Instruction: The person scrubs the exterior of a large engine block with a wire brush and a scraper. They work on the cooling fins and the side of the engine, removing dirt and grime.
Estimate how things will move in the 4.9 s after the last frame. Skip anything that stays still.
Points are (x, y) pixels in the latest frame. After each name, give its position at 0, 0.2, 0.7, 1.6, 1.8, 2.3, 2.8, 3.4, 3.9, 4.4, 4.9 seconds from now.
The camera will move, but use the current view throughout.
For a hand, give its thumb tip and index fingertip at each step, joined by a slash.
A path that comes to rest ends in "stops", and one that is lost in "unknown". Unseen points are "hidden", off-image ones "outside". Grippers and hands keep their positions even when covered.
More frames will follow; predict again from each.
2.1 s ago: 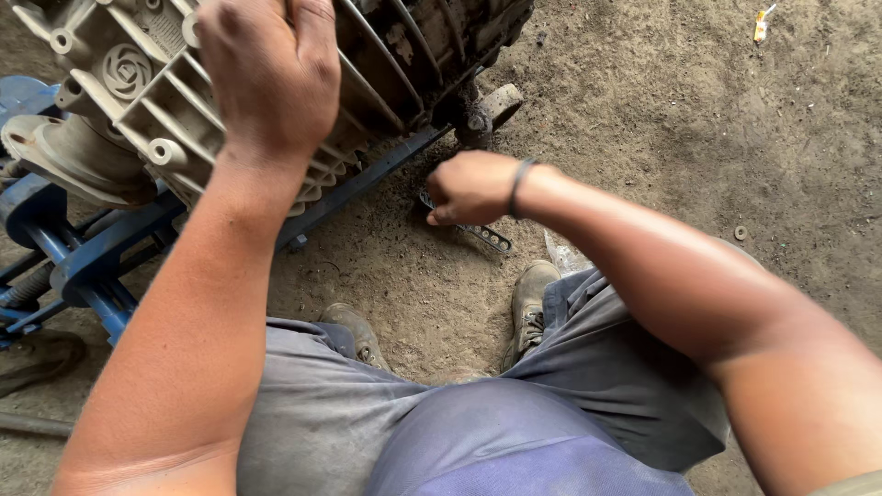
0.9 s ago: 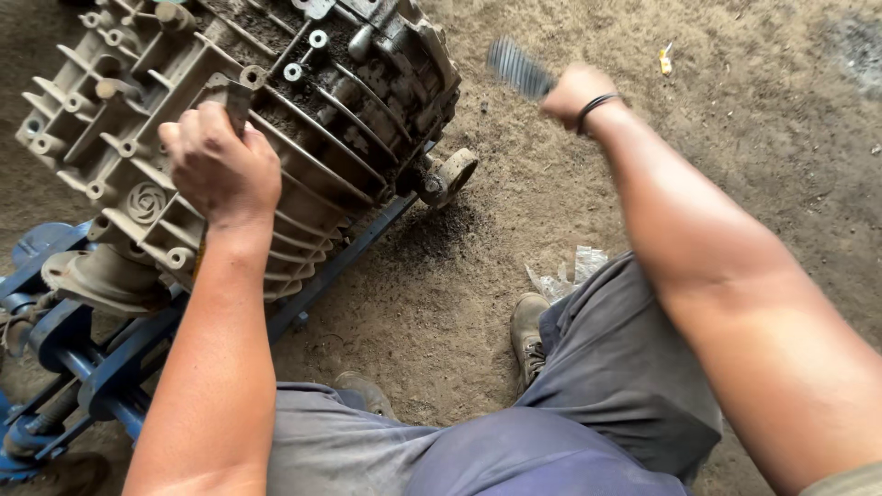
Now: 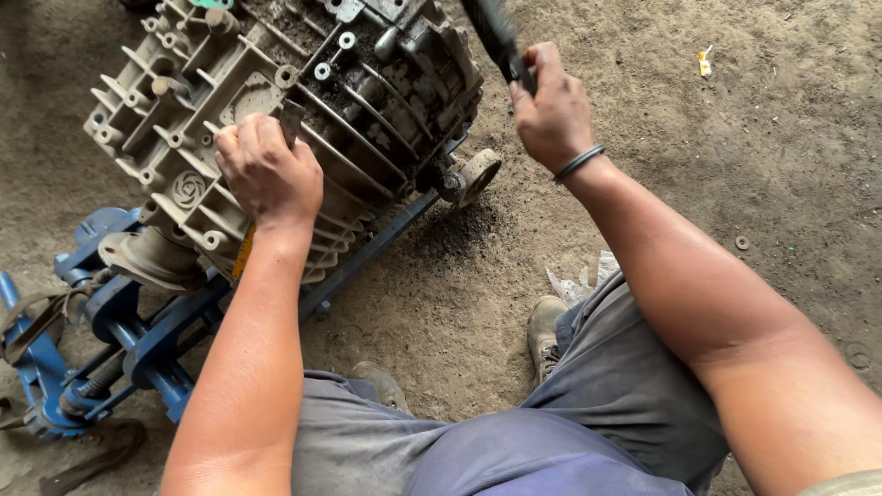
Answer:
black wire brush: (502, 44) (480, 54) (449, 78) (463, 73) (468, 109) (457, 86) (458, 66) (475, 118) (472, 102) (462, 78) (468, 88)
flat metal scraper blade with yellow end: (291, 123) (285, 117) (282, 115) (277, 109) (274, 111) (279, 115) (280, 111) (271, 112) stops
right hand: (524, 83)/(527, 71) (503, 88)/(498, 92) (465, 100)/(467, 124) (477, 87)/(488, 128) (478, 111)/(490, 146) (475, 94)/(483, 135) (477, 77)/(483, 122) (495, 122)/(503, 159) (488, 111)/(497, 152) (482, 92)/(488, 131) (486, 100)/(488, 140)

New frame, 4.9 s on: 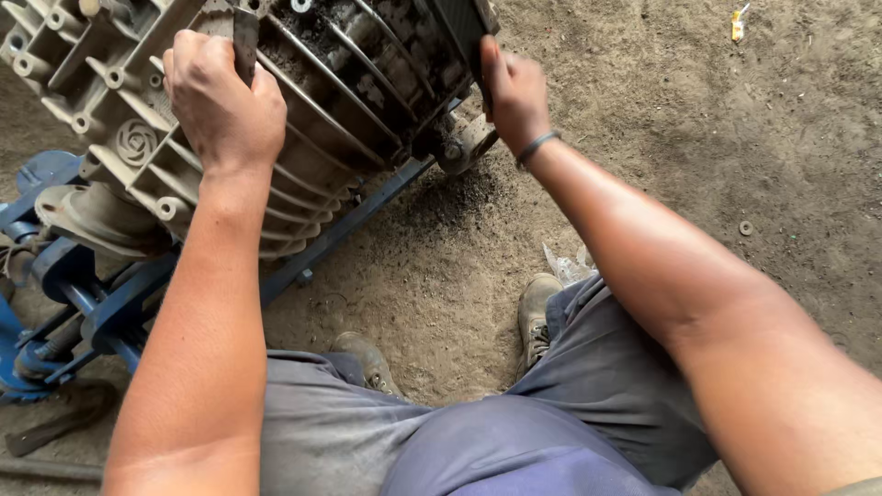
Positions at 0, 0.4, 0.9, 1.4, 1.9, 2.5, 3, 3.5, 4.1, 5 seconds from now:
black wire brush: (473, 34) (471, 26) (480, 59) (479, 72) (470, 64) (460, 21) (470, 43) (482, 74) (470, 46) (472, 41)
left hand: (236, 74)/(244, 82) (228, 79)/(239, 78) (231, 79)/(243, 79) (227, 83)/(238, 81) (220, 88)/(240, 88) (224, 90)/(239, 88) (226, 84)/(240, 87) stops
right hand: (492, 50)/(492, 98) (485, 37)/(487, 85) (495, 69)/(492, 113) (496, 82)/(493, 127) (490, 74)/(496, 121) (479, 31)/(481, 81) (488, 59)/(484, 102) (495, 78)/(491, 116) (489, 55)/(493, 103) (490, 48)/(490, 90)

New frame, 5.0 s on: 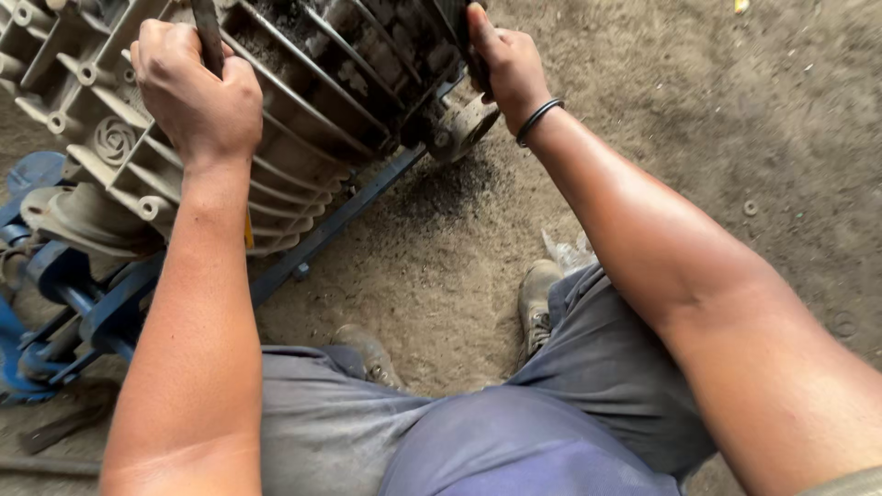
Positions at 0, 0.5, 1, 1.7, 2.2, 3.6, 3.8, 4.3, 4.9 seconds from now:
black wire brush: (464, 19) (468, 36) (474, 59) (474, 35) (470, 44) (492, 24) (453, 5) (472, 42) (469, 38)
flat metal scraper blade with yellow end: (209, 36) (204, 29) (197, 29) (202, 32) (225, 45) (217, 39) (220, 44) (209, 37) (222, 48)
left hand: (205, 72)/(217, 83) (205, 62)/(217, 73) (195, 61)/(212, 67) (203, 63)/(216, 71) (217, 80)/(231, 85) (212, 82)/(218, 87) (215, 84)/(222, 91) (208, 81)/(218, 85) (218, 87)/(224, 88)
right hand: (483, 26)/(485, 71) (493, 38)/(493, 85) (495, 56)/(482, 93) (496, 32)/(490, 77) (490, 38)/(500, 82) (510, 29)/(494, 63) (467, 29)/(485, 68) (484, 60)/(499, 85) (484, 54)/(499, 82)

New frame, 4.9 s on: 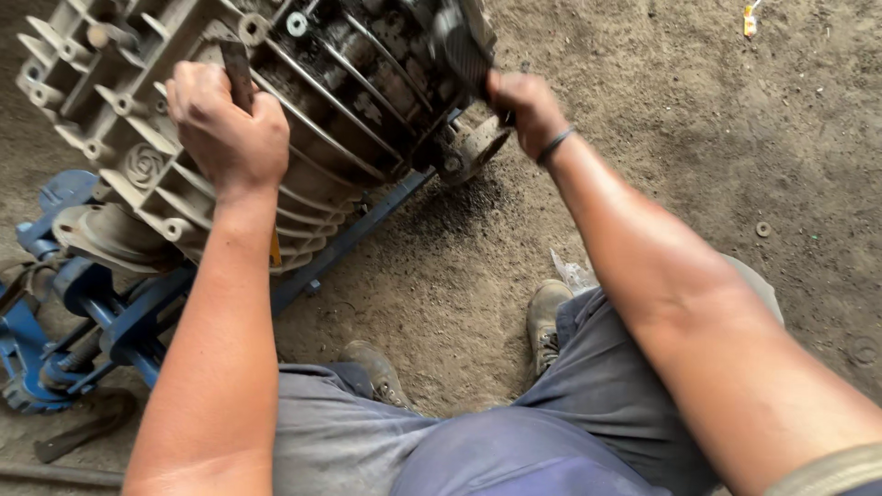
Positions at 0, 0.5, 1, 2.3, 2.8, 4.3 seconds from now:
black wire brush: (473, 62) (463, 43) (488, 84) (477, 45) (489, 87) (453, 13)
right hand: (488, 77)/(501, 103) (491, 54)/(497, 88) (494, 70)/(493, 102) (494, 58)/(495, 86) (497, 81)/(497, 117) (473, 24)/(497, 82)

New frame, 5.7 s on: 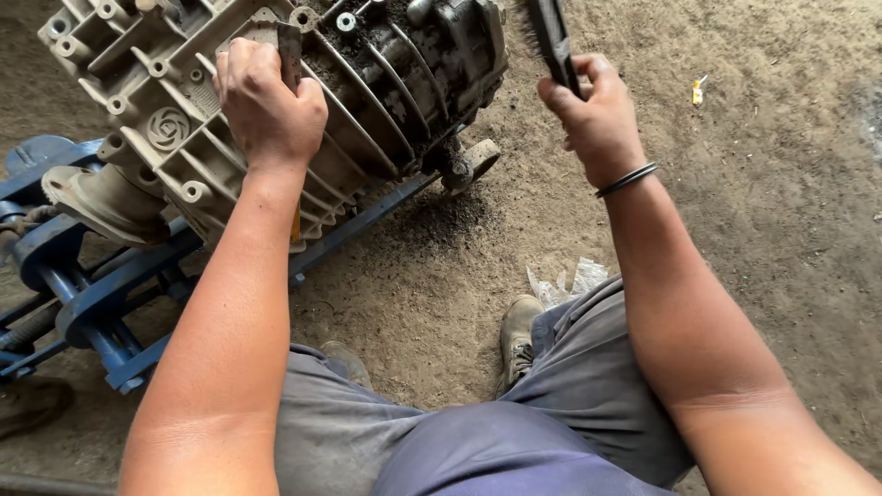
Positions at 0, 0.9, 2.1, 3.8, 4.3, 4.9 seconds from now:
black wire brush: (554, 41) (465, 23) (488, 55) hidden hidden hidden
right hand: (543, 78)/(559, 77) (474, 31)/outside (492, 100)/(490, 60) unknown

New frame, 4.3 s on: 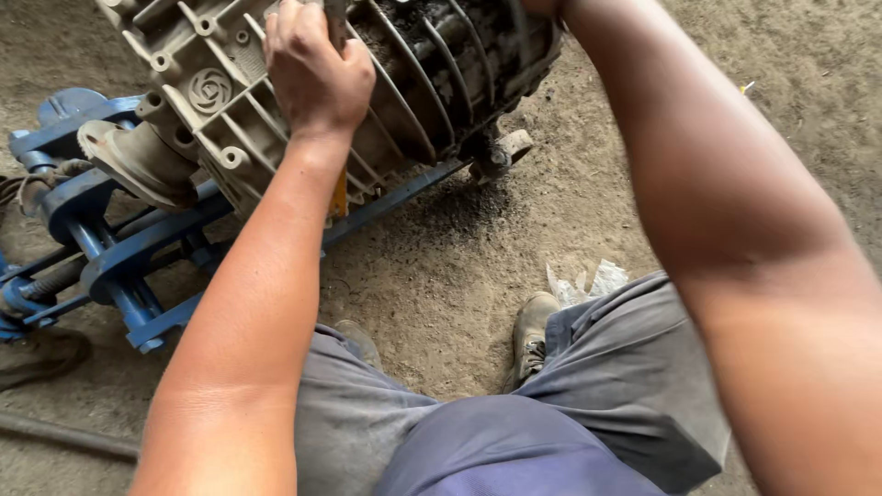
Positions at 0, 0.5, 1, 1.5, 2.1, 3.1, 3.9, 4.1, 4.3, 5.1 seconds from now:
black wire brush: hidden hidden hidden outside hidden (534, 96) (633, 59) (631, 61) (612, 59) (553, 42)
flat metal scraper blade with yellow end: (336, 22) (334, 14) (335, 26) (336, 20) (332, 6) (330, 7) (333, 0) (332, 2) outside (327, 5)
right hand: outside/(534, 7) outside outside (524, 18)/(536, 3) outside (535, 172)/(549, 130) (604, 105)/(616, 97) (607, 97)/(628, 79) (598, 94)/(614, 79) (545, 67)/(542, 75)

